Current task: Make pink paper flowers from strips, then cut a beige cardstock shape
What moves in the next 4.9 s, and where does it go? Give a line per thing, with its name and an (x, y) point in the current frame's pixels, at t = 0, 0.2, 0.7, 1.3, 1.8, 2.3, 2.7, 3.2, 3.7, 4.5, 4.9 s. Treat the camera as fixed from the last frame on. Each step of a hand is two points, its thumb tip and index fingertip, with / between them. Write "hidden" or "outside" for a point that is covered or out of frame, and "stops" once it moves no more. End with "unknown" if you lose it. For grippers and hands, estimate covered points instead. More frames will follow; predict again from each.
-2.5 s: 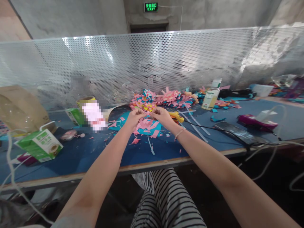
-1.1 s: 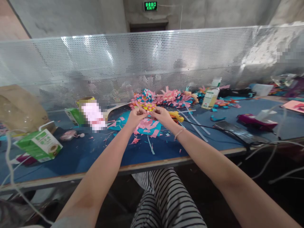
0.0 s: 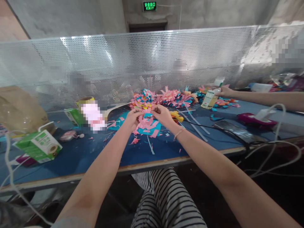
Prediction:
pink paper strip flower: (146, 111) (146, 111) (146, 113) (146, 112) (145, 112) (145, 111) (145, 111) (144, 112) (138, 113) stops
right hand: (151, 112)/(153, 111) (151, 112)/(153, 111) (150, 113)/(151, 113) (154, 111)/(154, 111) (149, 115)/(150, 114) (149, 114)/(149, 114) (151, 114)/(152, 114) (151, 115)/(152, 115) (139, 136)/(135, 133) (143, 131)/(141, 131) (146, 121)/(144, 117)

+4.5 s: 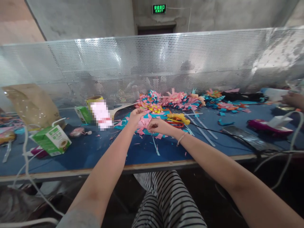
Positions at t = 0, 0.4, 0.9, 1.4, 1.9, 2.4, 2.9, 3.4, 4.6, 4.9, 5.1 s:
pink paper strip flower: (145, 113) (147, 113) (150, 113) (151, 113) (153, 114) (154, 113) (153, 114) (151, 112) (153, 113) stops
left hand: (147, 113)/(144, 111) (149, 113)/(146, 111) (150, 114)/(149, 112) (151, 115)/(149, 114) (153, 115)/(152, 114) (155, 115)/(153, 115) (155, 115)/(153, 116) (152, 111)/(150, 112) (150, 112)/(149, 113) (150, 113)/(150, 114) (153, 115)/(152, 115)
right hand: (149, 131)/(147, 130) (153, 122)/(150, 117) (158, 114)/(158, 113) (158, 113)/(159, 108) (155, 114)/(156, 113) (155, 114)/(159, 113) (155, 115)/(157, 114) (154, 119)/(154, 115) (158, 114)/(158, 111) (157, 114)/(157, 112) (156, 116)/(157, 115)

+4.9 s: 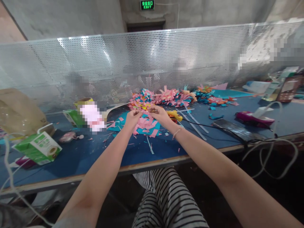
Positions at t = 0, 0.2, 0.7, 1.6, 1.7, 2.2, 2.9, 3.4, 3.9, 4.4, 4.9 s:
yellow hot glue gun: (174, 115) (174, 115) (174, 115) (165, 112) (165, 111) (168, 106) (158, 105) (159, 106) (165, 110) (173, 116) (173, 116)
pink paper strip flower: (145, 113) (146, 115) (145, 114) (141, 114) (142, 115) (142, 116) (142, 116) (142, 116) (131, 115) (136, 113) (142, 112)
left hand: (143, 113)/(142, 114) (145, 115)/(145, 115) (145, 115)/(143, 114) (144, 115)/(141, 114) (144, 116)/(140, 114) (144, 116)/(139, 115) (144, 117)/(139, 115) (144, 117)/(140, 115) (135, 109)/(129, 110) (140, 111)/(134, 112) (142, 113)/(137, 112)
right hand: (149, 114)/(149, 112) (149, 116)/(149, 115) (151, 117)/(152, 115) (160, 114)/(161, 115) unknown

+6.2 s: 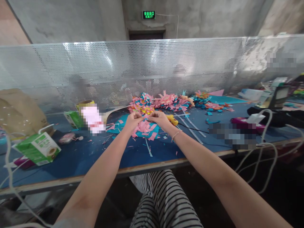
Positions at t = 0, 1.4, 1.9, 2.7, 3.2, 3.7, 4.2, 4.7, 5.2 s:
right hand: (147, 118)/(150, 118) (148, 118)/(150, 118) (148, 117)/(151, 117) (148, 116)/(152, 118) (149, 117)/(153, 118) (149, 117)/(152, 119) (149, 117)/(152, 118) (151, 112)/(151, 113) (148, 120)/(149, 116)

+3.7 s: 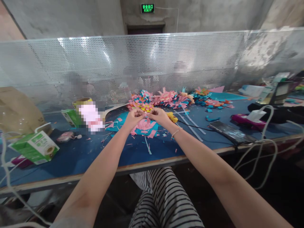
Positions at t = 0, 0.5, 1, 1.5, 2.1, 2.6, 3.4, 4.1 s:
left hand: (146, 116)/(143, 113) (147, 116)/(144, 113) (143, 113)/(139, 110) (140, 113)/(137, 110) (142, 112)/(139, 113) (142, 113)/(139, 112) (142, 114)/(139, 112) (142, 112)/(142, 110)

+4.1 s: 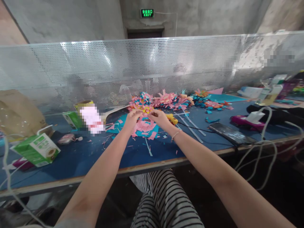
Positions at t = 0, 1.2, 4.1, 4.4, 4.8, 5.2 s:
yellow hot glue gun: (171, 118) (171, 118) (163, 105) (160, 109) (157, 110) (157, 110)
right hand: (148, 115)/(149, 117) (150, 114)/(152, 116) (162, 111)/(166, 107) (162, 115)/(164, 111) (160, 116)/(161, 111) (160, 116)/(162, 111)

